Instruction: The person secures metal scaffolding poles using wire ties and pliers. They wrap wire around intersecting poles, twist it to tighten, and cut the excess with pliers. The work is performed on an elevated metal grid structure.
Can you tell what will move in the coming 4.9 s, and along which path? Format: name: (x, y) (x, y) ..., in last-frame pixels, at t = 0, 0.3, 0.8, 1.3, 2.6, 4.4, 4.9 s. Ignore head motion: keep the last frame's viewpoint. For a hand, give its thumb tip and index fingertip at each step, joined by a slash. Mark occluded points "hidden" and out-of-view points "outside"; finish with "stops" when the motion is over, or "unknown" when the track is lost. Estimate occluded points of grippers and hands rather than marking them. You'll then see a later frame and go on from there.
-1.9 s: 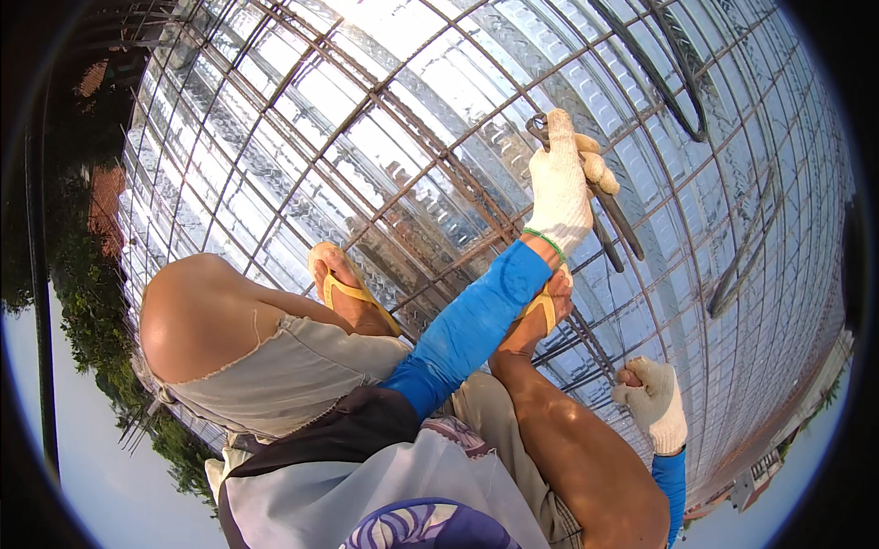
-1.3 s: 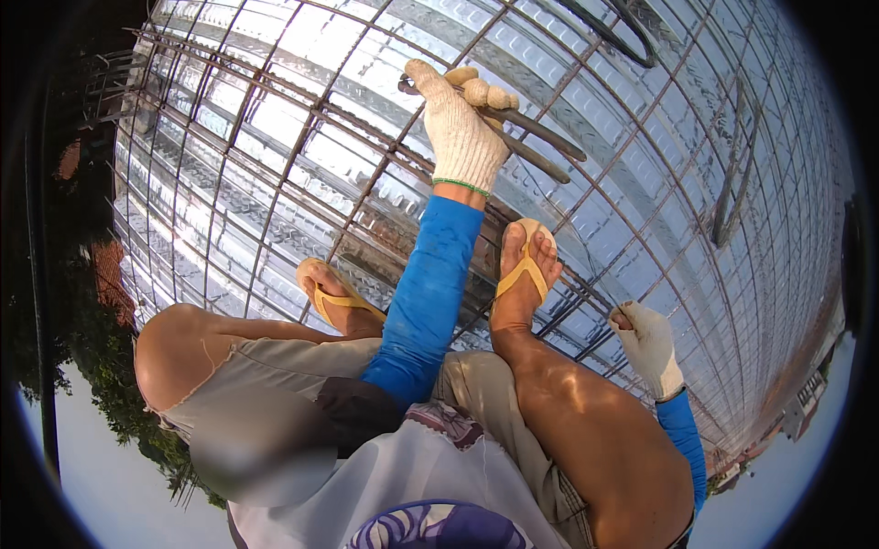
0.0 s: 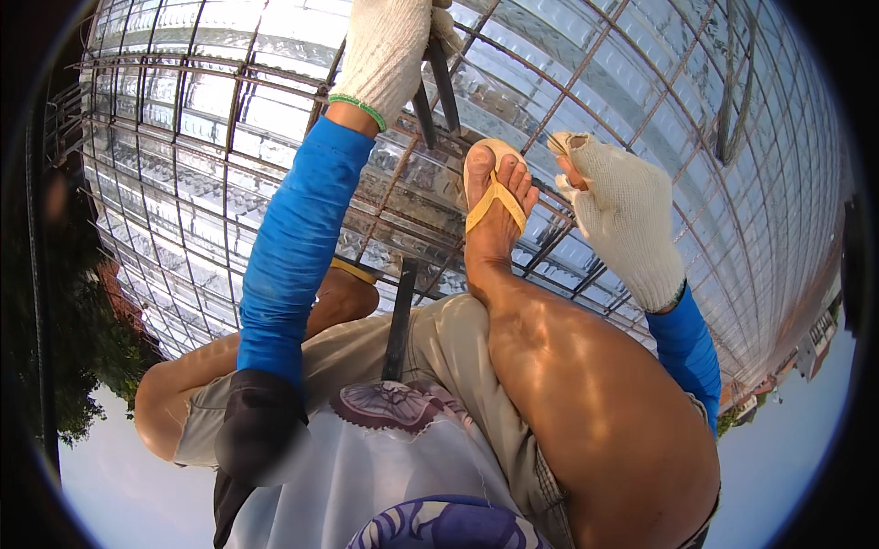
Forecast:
pliers with black and orange handles: (429, 58) (317, 75) (231, 136) (332, 119) (329, 48) stops
thin tie wire: (549, 133) (618, 25) (533, 6) (641, 167) (488, 307) (437, 194) (439, 211)
left hand: outside/(454, 16) (426, 1)/(393, 31) (247, 139)/(230, 139) (394, 128)/(390, 112) (414, 240)/(429, 230) (432, 144)/(435, 159) (385, 117)/(380, 108)
right hand: (571, 171)/(568, 127) (648, 80)/(636, 54) (638, 56)/(603, 18) (727, 269)/(728, 225) (543, 373)/(541, 351) (448, 238)/(456, 211) (436, 254)/(448, 236)

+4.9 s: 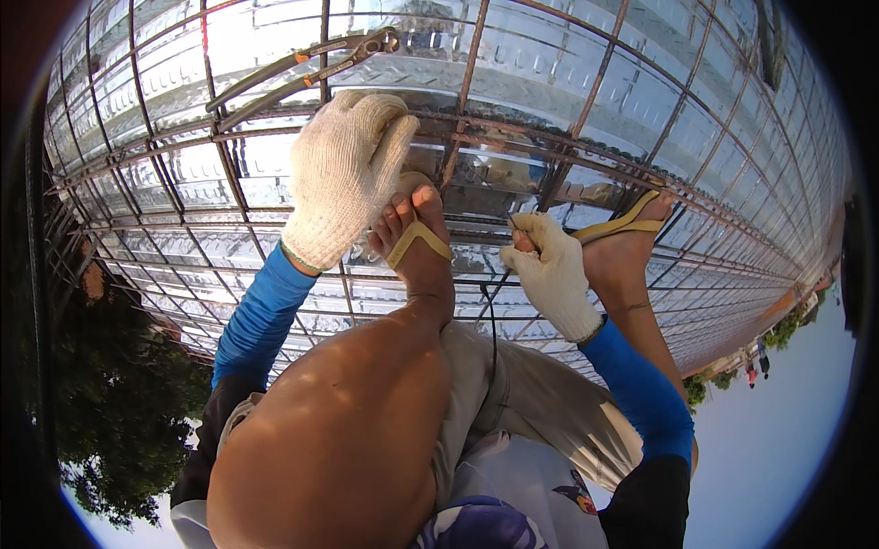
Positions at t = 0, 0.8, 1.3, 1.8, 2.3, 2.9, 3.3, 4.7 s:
thin tie wire: (505, 213) (488, 175) (463, 136) (466, 140) (454, 162) (462, 154) stops
left hand: (410, 128)/(399, 118) (419, 94)/(427, 79) (420, 95)/(432, 80) (395, 101)/(411, 82) (438, 150)/(430, 146) (459, 175)/(456, 170) (471, 201)/(463, 173) (464, 195)/(457, 167)
right hand: (509, 251)/(517, 227) (495, 211)/(507, 189) (466, 173)/(477, 157) (468, 181)/(479, 166) (445, 212)/(457, 183) (470, 197)/(464, 178) (476, 184)/(470, 177) (445, 195)/(444, 181)

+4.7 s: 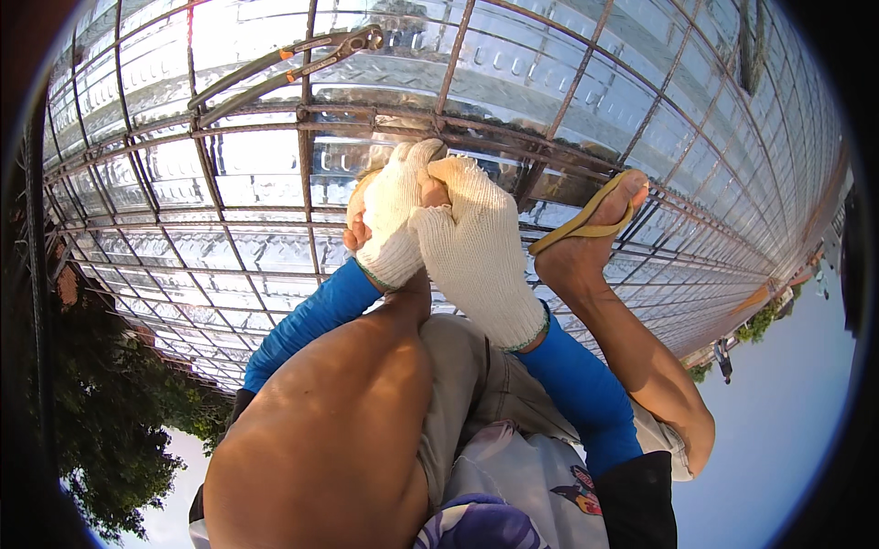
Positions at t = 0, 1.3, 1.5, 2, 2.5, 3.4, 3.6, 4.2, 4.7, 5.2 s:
pliers with black and orange handles: (287, 66) (287, 66) (287, 66) (287, 66) (287, 66) (287, 66) (287, 66) (287, 66) (281, 69) (537, 243)
thin tie wire: (442, 151) (398, 187) (398, 187) (406, 201) (436, 157) (445, 156) (445, 155) (448, 153) (444, 145) (444, 145)
left hand: (439, 194)/(433, 167) (436, 159)/(427, 149) (435, 154)/(427, 147) (420, 176)/(414, 173) (429, 173)/(440, 177) (435, 174)/(437, 157) (449, 210)/(435, 186) (454, 186)/(446, 174) (374, 158)/(370, 143) (512, 262)/(524, 214)
right hand: (425, 193)/(423, 179) (433, 164)/(440, 157) (435, 162)/(443, 150) (452, 169)/(459, 142) (473, 153)/(453, 124) (458, 154)/(460, 131) (458, 159)/(447, 127) (452, 139)/(454, 111) (341, 68)/(310, 43) (604, 251)/(588, 208)

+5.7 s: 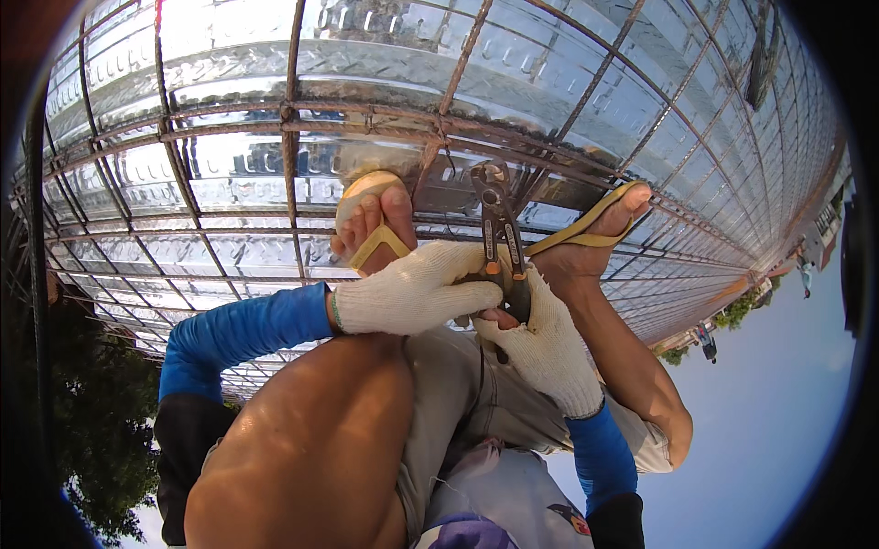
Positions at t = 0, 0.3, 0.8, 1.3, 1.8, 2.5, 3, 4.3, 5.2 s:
pliers with black and orange handles: (504, 266) (497, 270) (467, 254) (466, 250) (461, 247) (464, 243) (468, 247) (453, 243) (472, 243)
thin tie wire: (448, 148) (448, 148) (448, 148) (448, 148) (442, 139) (439, 135) (439, 130) hidden (442, 131)
left hand: (495, 296)/(504, 284) (493, 293)/(488, 305) (451, 275)/(445, 292) (457, 262)/(443, 290) (433, 242)/(414, 259) (480, 171)/(470, 189) (436, 170)/(473, 178) (447, 129)/(443, 178) (480, 148)/(486, 182)
right hand: (484, 318)/(490, 268) (489, 323)/(496, 283) (477, 302)/(459, 261) (460, 299)/(444, 258) (440, 319)/(430, 303) (450, 311)/(476, 293) (569, 285)/(581, 281) (452, 263)/(440, 252) (449, 292)/(457, 287)

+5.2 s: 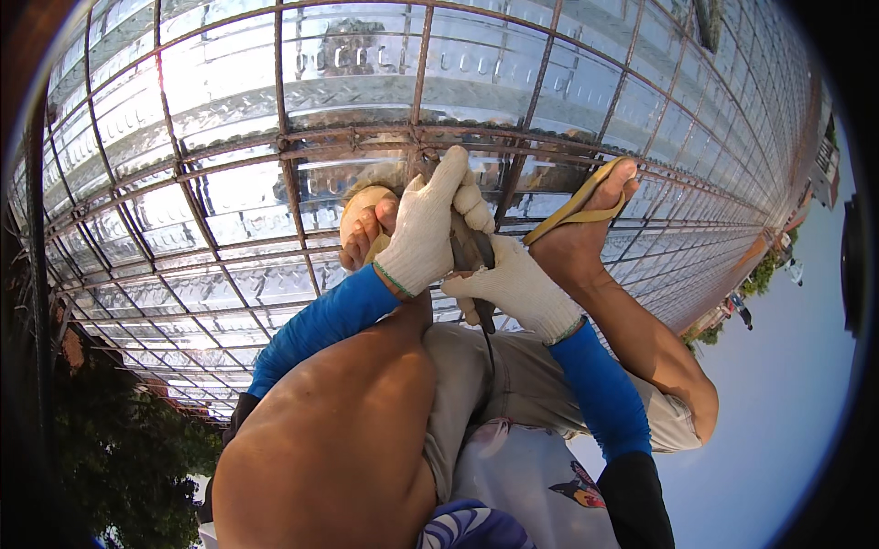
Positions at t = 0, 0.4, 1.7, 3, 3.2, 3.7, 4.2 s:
pliers with black and orange handles: (464, 236) (477, 222) (460, 235) (466, 224) (465, 235) (493, 196) (477, 221)
left hand: (455, 149)/(467, 178) (459, 143)/(475, 172) (454, 163)/(477, 184) (476, 183)/(487, 183) (469, 192)/(486, 191) (471, 139)/(501, 168) (474, 161)/(499, 174)
right hand: (452, 285)/(460, 281) (476, 273)/(487, 269) (464, 308)/(471, 302) (486, 292)/(497, 268) (474, 310)/(471, 295) (535, 276)/(554, 228) (517, 289)/(527, 256)

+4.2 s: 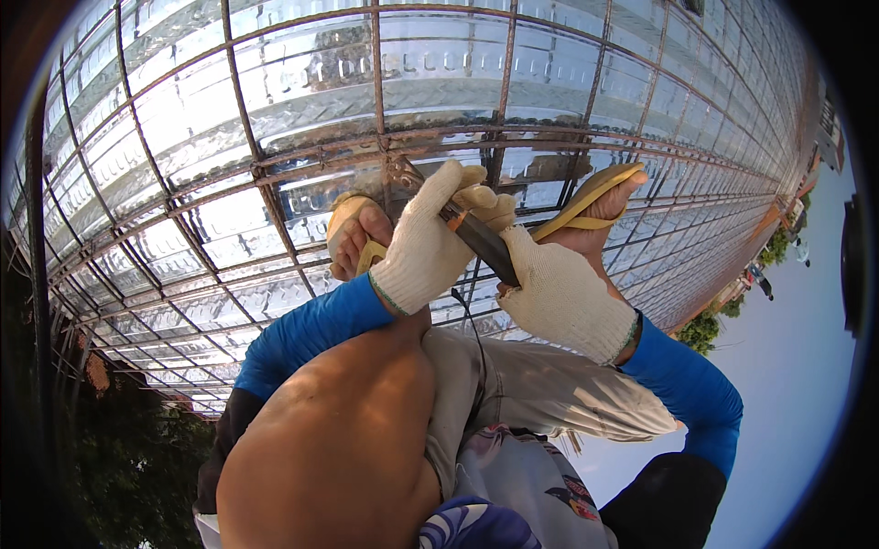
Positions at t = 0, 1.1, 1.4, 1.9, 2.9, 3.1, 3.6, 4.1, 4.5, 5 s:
pliers with black and orange handles: (459, 221) (464, 204) (465, 214) (473, 194) (472, 201) (467, 211) (467, 212) (466, 211) (462, 196) (477, 162)
left hand: (448, 160)/(477, 170) (462, 180)/(489, 169) (469, 183)/(485, 172) (454, 150)/(485, 152) (448, 143)/(476, 151) (449, 146)/(471, 153) (442, 152)/(460, 150) (437, 140)/(458, 157) (419, 126)/(458, 137) (442, 142)/(451, 144)
right hand: (508, 286)/(516, 251) (536, 255)/(541, 214) (520, 284)/(530, 248) (538, 251)/(554, 222) (528, 255)/(537, 232) (520, 272)/(528, 236) (516, 272)/(523, 239) (525, 277)/(533, 254) (525, 268)/(534, 230) (560, 308)/(561, 267)

